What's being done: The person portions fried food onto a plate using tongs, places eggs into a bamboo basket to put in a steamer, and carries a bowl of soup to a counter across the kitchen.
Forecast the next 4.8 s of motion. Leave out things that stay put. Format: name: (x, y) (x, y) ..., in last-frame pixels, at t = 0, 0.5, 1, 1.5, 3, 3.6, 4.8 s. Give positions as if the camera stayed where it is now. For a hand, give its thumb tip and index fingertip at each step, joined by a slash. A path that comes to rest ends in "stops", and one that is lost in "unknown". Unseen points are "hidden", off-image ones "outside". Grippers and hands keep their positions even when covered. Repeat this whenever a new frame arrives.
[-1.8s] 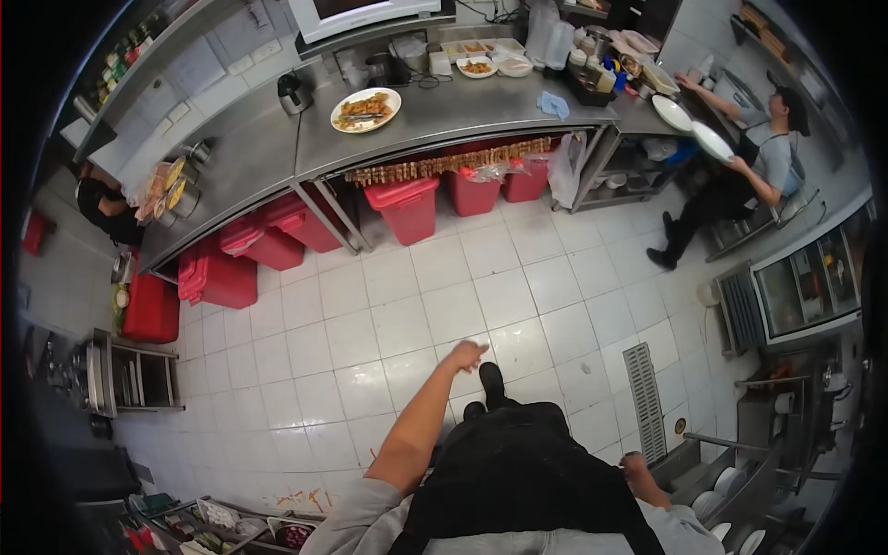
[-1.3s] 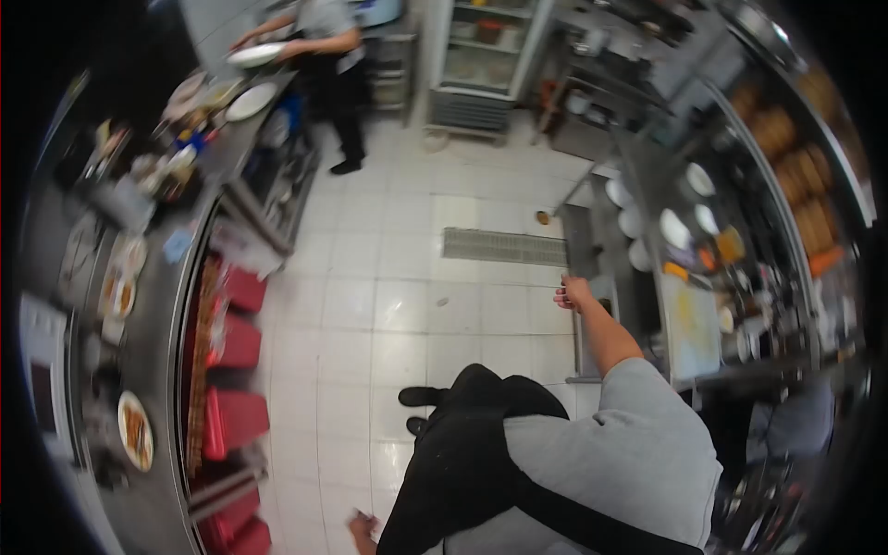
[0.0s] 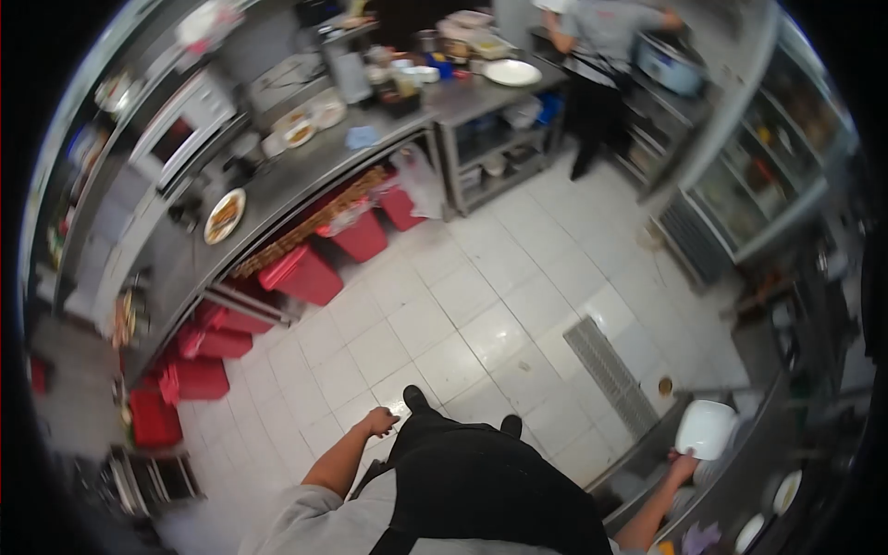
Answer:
small square white dish: (705, 429) (370, 289) (269, 188) (243, 178) (221, 154) stops
large round white plate of fried food: (225, 215) (225, 215) (225, 215) (224, 217) (251, 170) (243, 174) (244, 172)
metal tongs: (225, 224) (225, 224) (225, 224) (225, 224) (247, 171) (265, 166) (263, 167)
left hand: (399, 417)/(393, 424) (327, 377)/(334, 388) (228, 260)/(243, 262) (220, 238)/(228, 240) (242, 191)/(246, 189) (239, 195)/(240, 193) (238, 193)/(239, 191)
right hand: (691, 448)/(685, 445) (399, 297)/(402, 303) (295, 199)/(296, 204) (260, 187)/(265, 188) (252, 163)/(247, 163) (271, 157)/(270, 157) (268, 156)/(267, 157)

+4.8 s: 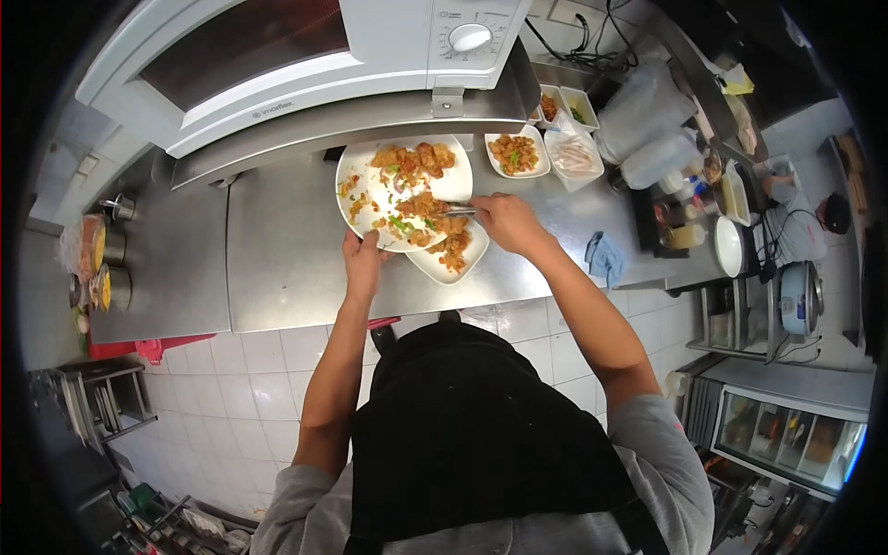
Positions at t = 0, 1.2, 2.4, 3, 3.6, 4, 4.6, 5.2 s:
large round white plate of fried food: (404, 190) (397, 183) (343, 204) (347, 217) (325, 215) (332, 217) stops
metal tongs: (451, 210) (470, 230) (483, 229) (400, 215) (429, 233) (348, 243) (463, 246) (345, 236)
left hand: (374, 231)/(373, 216) (370, 221)/(367, 207) (332, 253)/(330, 237) (330, 269)/(327, 252) (323, 262)/(319, 247) (320, 265)/(320, 251) (371, 275)/(381, 282) (417, 256)/(424, 250)
right hand: (483, 213)/(475, 204) (496, 235)/(487, 220) (506, 241)/(503, 226) (428, 218)/(426, 204) (456, 243)/(452, 229) (370, 240)/(365, 230) (483, 268)/(488, 257) (356, 257)/(363, 247)

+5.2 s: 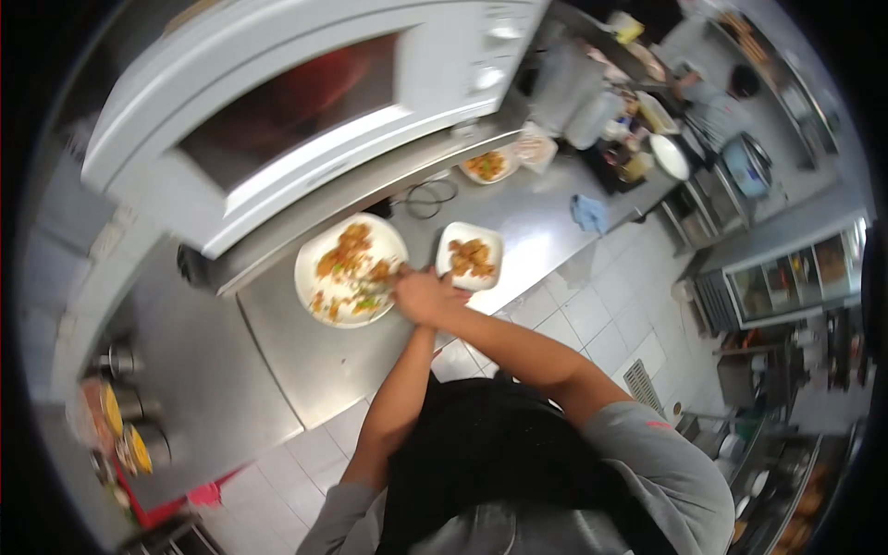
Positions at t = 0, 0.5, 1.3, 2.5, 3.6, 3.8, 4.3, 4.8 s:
small square white dish: (469, 257) (546, 286) (708, 391) (774, 357) (783, 408) (779, 428) (762, 475) (732, 506)
metal tongs: (380, 282) (406, 292) hidden hidden hidden hidden hidden hidden
left hand: (446, 274)/(447, 269) (512, 299)/(511, 294) (698, 377)/(695, 378) (771, 346)/(767, 349) (783, 400)/(780, 402) (780, 420)/(777, 422) (763, 469)/(761, 470) (733, 504)/(731, 504)
right hand: (398, 297)/(398, 286) (635, 352)/(634, 341) (701, 415)/(696, 411) (759, 404)/(756, 405) (774, 425)/(770, 428) (773, 435)/(769, 437) (766, 473)/(765, 476) (751, 482)/(748, 488)

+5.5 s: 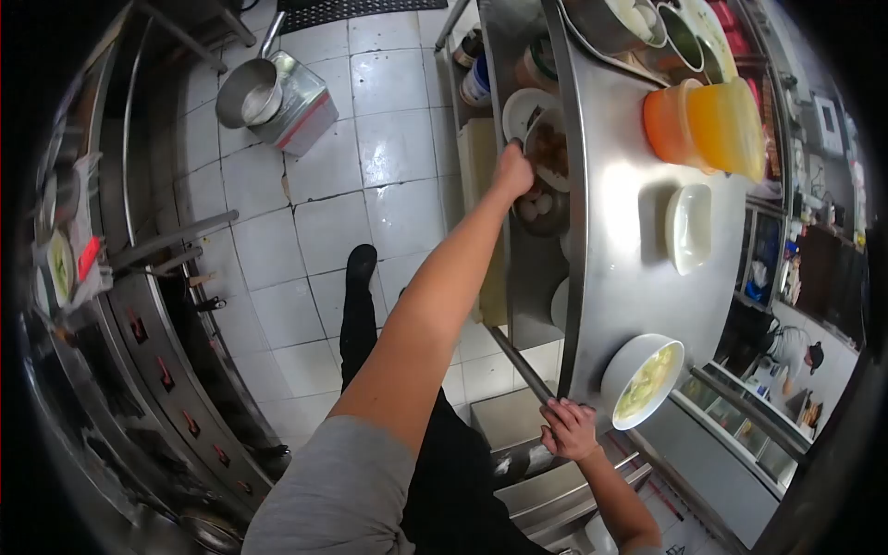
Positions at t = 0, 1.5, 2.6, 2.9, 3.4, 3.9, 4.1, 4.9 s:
small square white dish: (549, 150) (553, 130) (562, 111) (567, 104) (569, 103) (571, 108) hidden hidden
round white plate with dark food strips: (526, 115) (526, 115) (536, 100) (540, 96) (545, 101) stops
plastic tub with green lid: (538, 64) (550, 53) (574, 63) (567, 58) hidden hidden hidden hidden
left hand: (533, 154)/(521, 148) (544, 73)/(532, 38) (533, 56)/(538, 53) (547, 50)/(547, 55) (551, 72)/(538, 76) (515, 165)/(502, 166) (452, 218)/(443, 213) (462, 261)/(450, 266)
right hand: (548, 428)/(543, 412) (526, 155)/(519, 157) (534, 123)/(547, 116) (542, 120)/(551, 111) (550, 123)/(550, 114) (472, 252)/(470, 249) (393, 316)/(399, 311) (478, 300)/(501, 290)

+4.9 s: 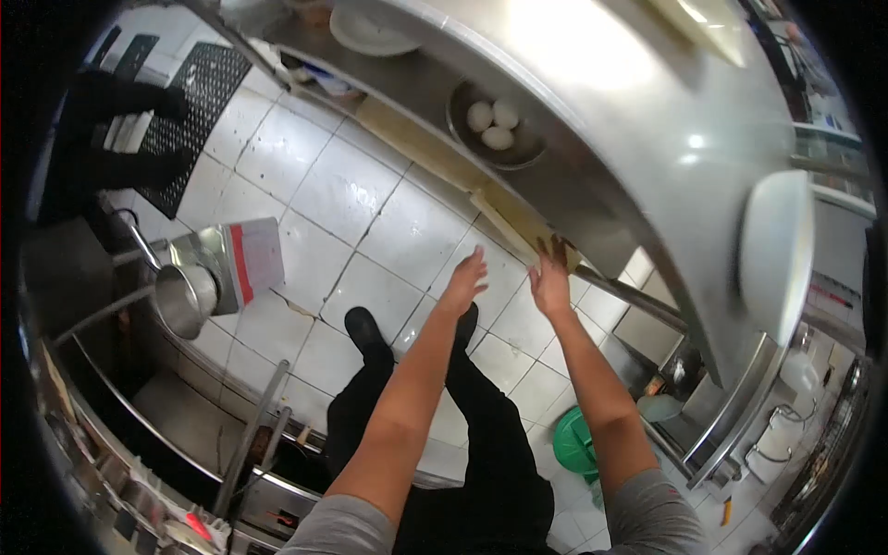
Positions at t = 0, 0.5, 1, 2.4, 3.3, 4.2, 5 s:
cream plastic bin: (519, 226) (504, 239) (493, 256) (498, 261) stops
lime green basket of eggs: hidden (511, 243) (503, 255) (497, 289) hidden (633, 248) (633, 248)
stack of white plates: (641, 183) (641, 183) (641, 183) (641, 183) hidden (664, 184) (655, 164)
left hand: (479, 247)/(478, 256) (491, 233)/(495, 240) (485, 252)/(478, 241) (455, 272)/(459, 250) (548, 185)/(546, 163) (659, 199)/(638, 174) (641, 159)/(617, 132)
right hand: (532, 266)/(544, 238) (533, 244)/(539, 215) (534, 245)/(541, 217) (534, 298)/(553, 275) (590, 281)/(598, 269) (691, 242)/(673, 223) (677, 218)/(681, 210)

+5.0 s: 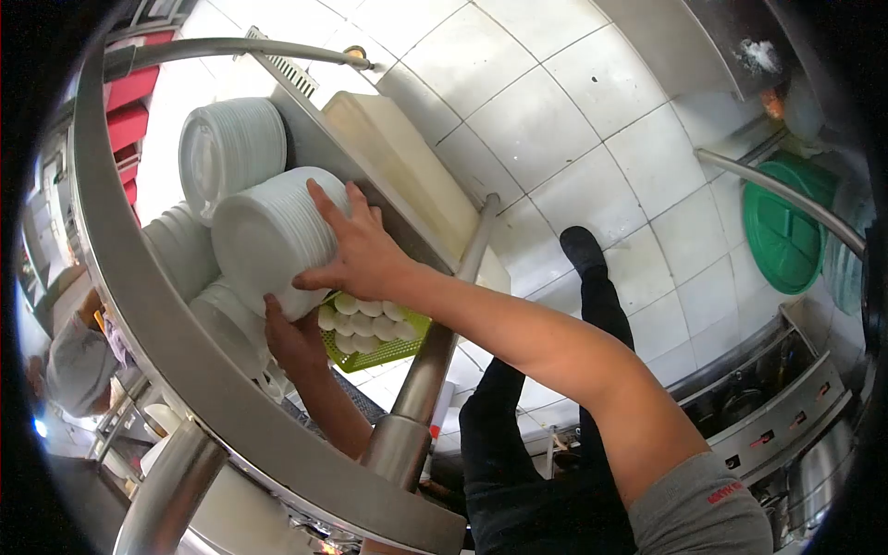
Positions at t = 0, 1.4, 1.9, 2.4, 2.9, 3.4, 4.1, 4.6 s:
lime green basket of eggs: (369, 327) (369, 327) (385, 306) (356, 381) (332, 450) (332, 450) (332, 450) hidden
stack of white plates: (280, 240) (262, 215) (289, 197) hidden hidden hidden hidden hidden
pair of white eggs: hidden hidden hidden hidden hidden (345, 308) (408, 408) (461, 478)
left hand: (277, 298)/(274, 289) (241, 274)/(255, 254) (380, 408)/(363, 395) (431, 432)/(423, 423) (469, 435)/(471, 430) (515, 433)/(519, 426) (313, 411)/(304, 407) (309, 350)/(301, 345)
right hand: (303, 287)/(318, 182) (280, 249)/(313, 154) (378, 291)/(395, 274) (406, 226)/(410, 222) (435, 420)/(434, 404) (358, 327)/(335, 295) (324, 333)/(317, 288) (471, 485)/(458, 471)

